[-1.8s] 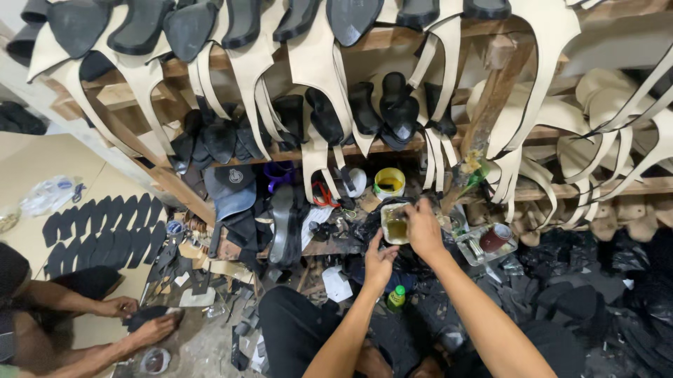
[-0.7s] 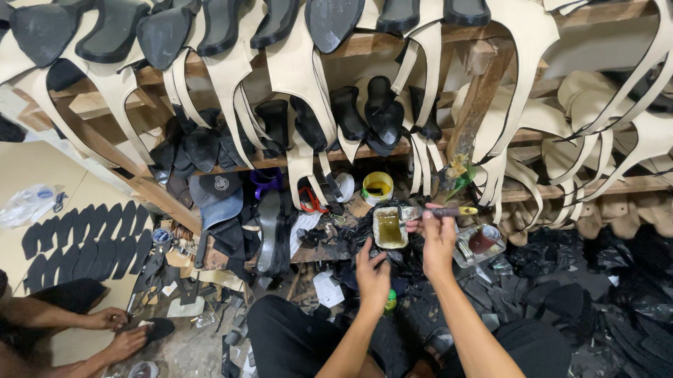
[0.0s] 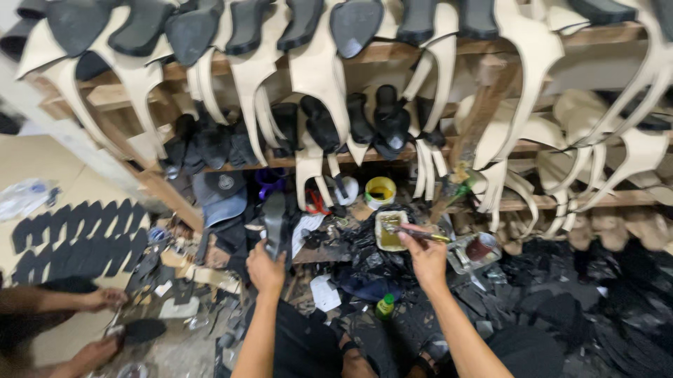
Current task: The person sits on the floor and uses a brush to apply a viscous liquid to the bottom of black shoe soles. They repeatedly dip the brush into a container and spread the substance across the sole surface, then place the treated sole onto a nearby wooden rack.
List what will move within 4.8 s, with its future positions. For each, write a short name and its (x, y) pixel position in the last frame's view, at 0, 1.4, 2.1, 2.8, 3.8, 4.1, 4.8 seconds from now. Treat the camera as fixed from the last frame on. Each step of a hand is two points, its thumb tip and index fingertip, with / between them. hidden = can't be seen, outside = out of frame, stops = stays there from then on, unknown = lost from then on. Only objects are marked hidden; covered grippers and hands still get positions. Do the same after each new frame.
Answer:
black shoe sole: (273, 225) (300, 307) (359, 252) (363, 240) (358, 231) stops
glue brush with yellow-tipped handle: (417, 229) (404, 213) (427, 249) (406, 259) (407, 278) (409, 267) (405, 283)
left hand: (287, 245)/(261, 227) (284, 314)/(307, 294) (345, 251)/(357, 233) (346, 243)/(361, 216) (342, 236)/(356, 210) stops
right hand: (398, 231)/(402, 221) (393, 225)/(404, 221) (398, 255)/(397, 242) (388, 262)/(384, 247) (383, 283)/(376, 269) (387, 273)/(381, 259) (377, 289)/(371, 274)

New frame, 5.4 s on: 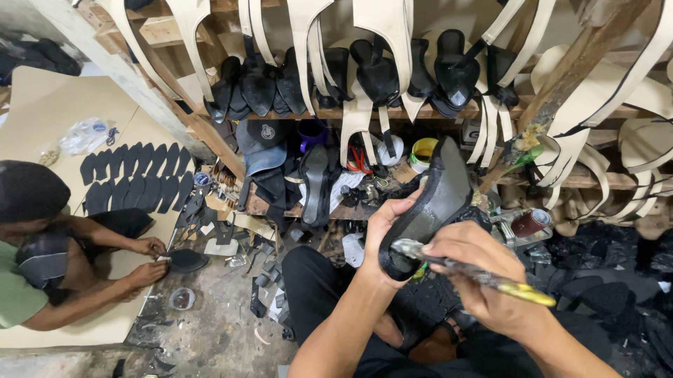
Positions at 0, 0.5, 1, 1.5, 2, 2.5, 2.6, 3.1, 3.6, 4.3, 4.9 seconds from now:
black shoe sole: (429, 210) (438, 213) (442, 219) (431, 218) (417, 216) (331, 237) (319, 243) (324, 271) (405, 275) (428, 271) (423, 265)
glue brush with yellow-tipped handle: (473, 273) (465, 284) (472, 295) (502, 266) (519, 195) (463, 219) (484, 187) (458, 181) (539, 179) (507, 231) (468, 252)
left hand: (405, 201)/(436, 180) (413, 205)/(442, 189) (418, 209)/(448, 200) (410, 206)/(440, 196) (372, 196)/(416, 187) (313, 224)/(327, 209) (305, 238)/(326, 224) (297, 253)/(340, 231) (382, 259)/(421, 243) (407, 275)/(423, 227) (402, 271)/(420, 226)
right hand: (439, 268)/(430, 250) (435, 276)/(427, 259) (453, 297)/(428, 275) (468, 270)/(460, 255) (524, 194)/(498, 188) (452, 216)/(443, 210) (464, 187)/(460, 180) (442, 193)/(457, 195) (503, 192)/(498, 184) (473, 216)/(483, 204) (445, 237)/(451, 224)

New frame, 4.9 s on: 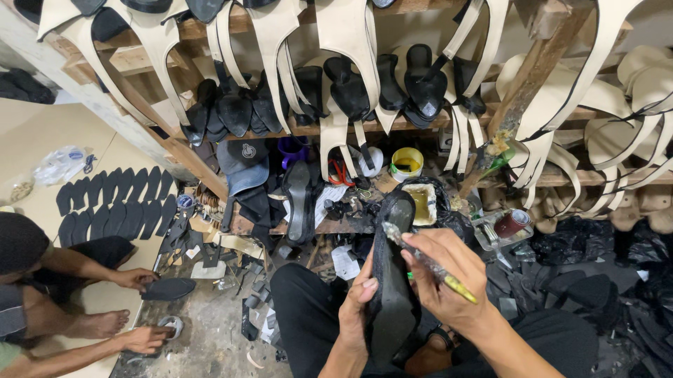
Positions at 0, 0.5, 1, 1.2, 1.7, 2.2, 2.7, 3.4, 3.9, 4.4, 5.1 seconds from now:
black shoe sole: (391, 277) (383, 272) (379, 272) (375, 272) (350, 285) (356, 287) (389, 264) (406, 259) (398, 253) (388, 249) (390, 253)
glue brush with yellow-tipped handle: (429, 262) (424, 265) (432, 236) (417, 254) (429, 192) (429, 197) (452, 217) (467, 214) (459, 235) (443, 280) (447, 263)
left hand: (369, 286)/(388, 238) (357, 275)/(378, 232) (354, 276)/(381, 231) (346, 273)/(380, 233) (320, 267)/(358, 254) (330, 272)/(354, 251) (366, 255)/(375, 220) (384, 260)/(396, 214) (375, 246)/(385, 208) (367, 232)/(368, 197) (369, 227)/(386, 203)
right hand: (407, 249)/(411, 236) (413, 256)/(404, 238) (408, 242)/(402, 228) (402, 243)/(396, 230) (415, 195)/(417, 191) (421, 207)/(430, 203) (430, 228)/(425, 216) (438, 221)/(433, 211) (430, 246)/(424, 234) (410, 276)/(406, 260) (412, 264)/(406, 250)

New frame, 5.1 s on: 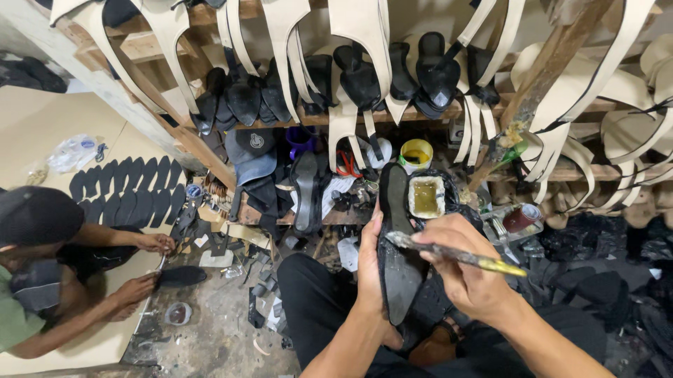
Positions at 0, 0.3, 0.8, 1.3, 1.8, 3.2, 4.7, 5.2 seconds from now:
black shoe sole: (397, 244) (390, 240) (395, 241) (400, 240) (397, 239) (407, 238) (417, 238) (406, 211)
glue brush with yellow-tipped handle: (456, 255) (429, 309) (435, 258) (458, 217) (435, 265) (454, 252) (536, 194) (496, 223)
left hand: (376, 217)/(393, 193) (368, 206)/(398, 217) (376, 212)/(401, 209) (380, 213)/(402, 194) (379, 215)/(400, 191) (387, 212)/(411, 191) (394, 222)/(426, 218) (374, 204)/(417, 189)
right hand: (420, 255)/(414, 241) (413, 303)/(399, 287) (412, 270)/(404, 259) (425, 236)/(421, 227) (408, 268)/(405, 255) (422, 250)/(419, 235) (542, 191)/(515, 180) (496, 227)/(478, 212)

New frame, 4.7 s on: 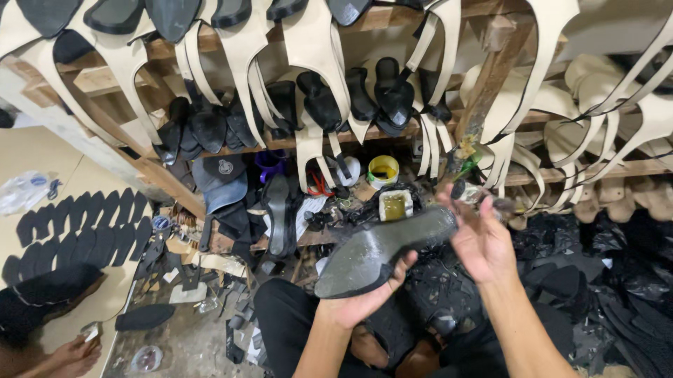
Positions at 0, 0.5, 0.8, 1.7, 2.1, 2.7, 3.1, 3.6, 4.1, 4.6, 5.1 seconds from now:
black shoe sole: (383, 252) (371, 226) (338, 247) (363, 283) (377, 290) (377, 285) (367, 281) (365, 280) (372, 280) (377, 279) (362, 273)
glue brush with yellow-tipped handle: (486, 201) (455, 231) (440, 194) (445, 180) (423, 199) (425, 218) (412, 259) (410, 287) (423, 220) (432, 183) (409, 233)
left hand: (359, 238)/(389, 231) (339, 222)/(379, 204) (316, 236)/(345, 218) (345, 273)/(357, 247) (360, 284)/(374, 253) (363, 277)/(374, 247) (352, 266)/(369, 237) (353, 266)/(367, 235) (359, 274)/(375, 247) (361, 280)/(378, 248) (346, 254)/(361, 224)
right hand: (490, 197)/(467, 189) (455, 235)/(438, 222) (422, 198)/(419, 190) (425, 194)/(417, 187) (405, 210)/(400, 200) (400, 234)/(394, 223) (392, 261)/(387, 248) (396, 280)/(382, 263) (399, 240)/(394, 231) (405, 198)/(402, 190) (385, 237)/(379, 226)

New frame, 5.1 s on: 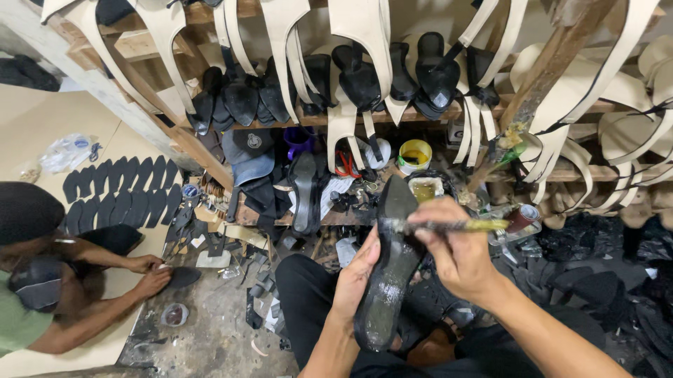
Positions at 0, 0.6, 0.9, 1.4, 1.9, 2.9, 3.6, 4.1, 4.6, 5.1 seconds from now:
black shoe sole: (390, 262) (363, 267) (364, 271) (387, 263) (403, 264) (389, 248) (392, 246) (382, 236) (383, 225) (363, 235)
glue brush with yellow-tipped handle: (447, 226) (440, 181) (429, 201) (473, 168) (464, 181) (425, 264) (459, 242) (439, 238) (415, 309) (511, 236)
left hand: (376, 241)/(393, 211) (346, 250)/(361, 244) (347, 262)/(364, 255) (372, 255)/(381, 227) (387, 257)/(403, 223) (373, 242)/(386, 208) (371, 247)/(387, 214) (365, 236)/(378, 202) (362, 229)/(374, 193) (356, 233)/(353, 197)
right hand: (420, 228)/(415, 216) (428, 182)/(430, 178) (416, 199)/(425, 197) (446, 187)/(443, 184) (435, 197)/(428, 190) (404, 265)/(403, 250) (427, 249)/(422, 237) (416, 238)/(414, 226) (396, 285)/(393, 271) (469, 245)/(463, 232)

